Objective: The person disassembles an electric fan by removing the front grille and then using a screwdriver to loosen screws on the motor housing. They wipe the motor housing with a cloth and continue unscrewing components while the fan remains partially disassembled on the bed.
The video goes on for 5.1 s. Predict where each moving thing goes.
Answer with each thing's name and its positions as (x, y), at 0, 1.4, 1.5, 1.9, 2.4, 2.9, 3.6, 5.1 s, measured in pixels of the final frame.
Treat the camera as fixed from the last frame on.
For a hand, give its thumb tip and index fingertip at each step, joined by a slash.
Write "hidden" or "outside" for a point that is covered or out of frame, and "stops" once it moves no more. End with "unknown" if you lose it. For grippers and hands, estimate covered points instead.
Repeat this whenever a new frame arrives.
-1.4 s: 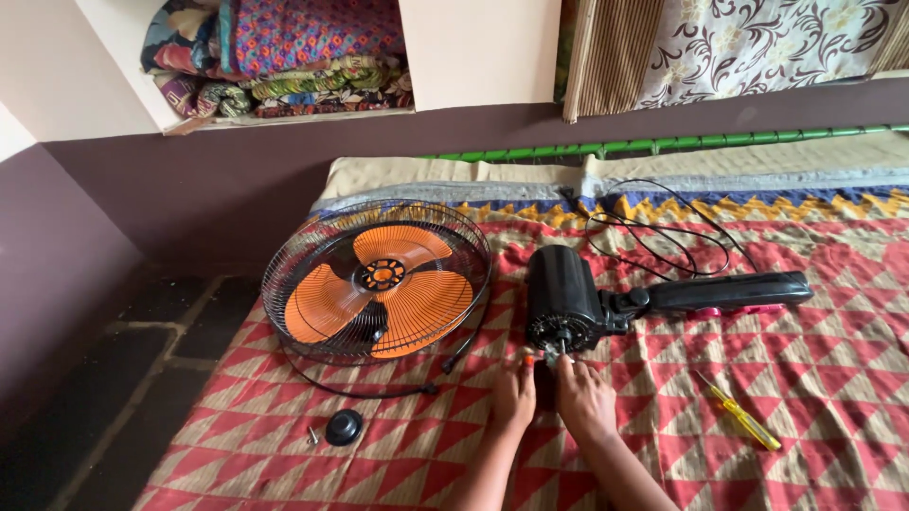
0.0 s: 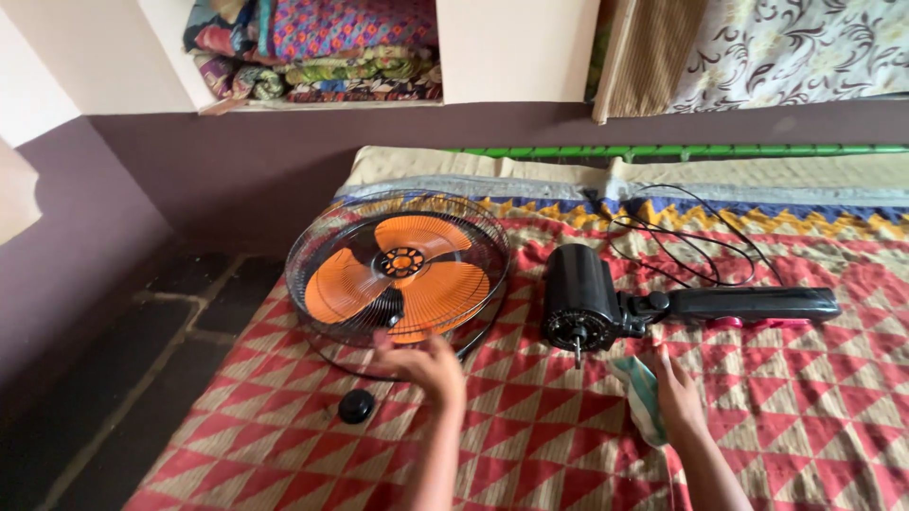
black wire fan grille with ring hub: (399, 264) (399, 264) (399, 264) (399, 264) (385, 270) (388, 287) (514, 294) (642, 447)
black fan motor housing with stand: (614, 302) (646, 250) (643, 251) (645, 259) stops
green and white wiping cloth: (641, 397) (592, 340) (586, 340) (590, 364) (605, 430) (656, 454) (694, 453) (853, 510)
left hand: (437, 322)/(393, 326) (589, 278)/(569, 266) (586, 296)/(571, 281) (466, 313)/(482, 321) (433, 319)/(441, 316) (401, 337)/(428, 350) (465, 397)/(467, 400) (605, 304)/(558, 271)
right hand: (663, 350)/(652, 351) (591, 320)/(604, 319) (588, 335)/(595, 327) (584, 374)/(596, 364) (601, 395)/(629, 406) (641, 427)/(670, 434) (679, 429)/(696, 409) (866, 505)/(849, 482)

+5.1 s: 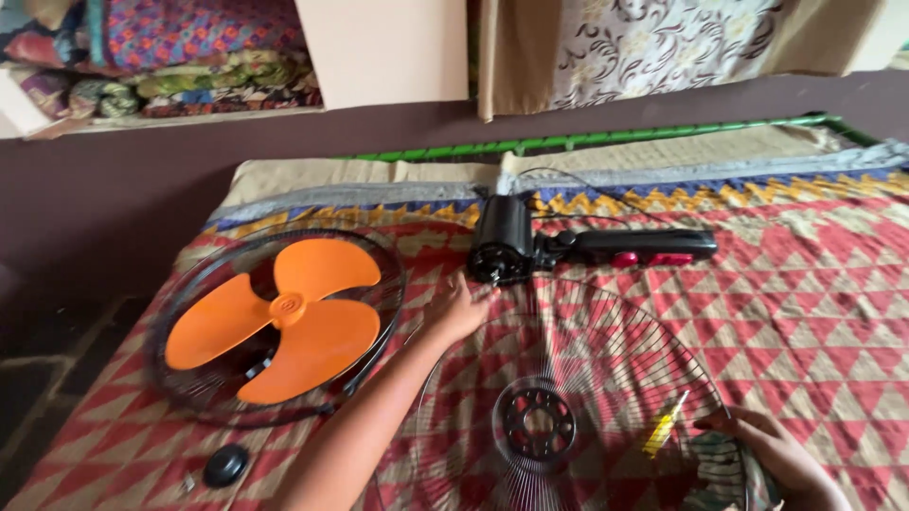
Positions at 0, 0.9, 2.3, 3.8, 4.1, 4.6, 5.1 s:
black wire fan grille with ring hub: (540, 422) (555, 398) (556, 376) (535, 350) (525, 356) (516, 355) (522, 349)
black fan motor housing with stand: (531, 241) (533, 223) (541, 208) stops
green and white wiping cloth: (716, 468) (716, 468) (716, 468) (609, 375) (519, 421) (478, 422) (449, 319)
left hand: (497, 291)/(454, 267) (513, 233)/(469, 217) (487, 448)/(509, 425) (424, 349)/(402, 328) (413, 363)/(403, 342) stops
right hand: (729, 434)/(717, 419) (721, 381)/(704, 383) (725, 359)/(715, 356) (625, 356)/(633, 349) (522, 442)/(513, 383) (492, 455)/(468, 426) (477, 312)/(453, 293)

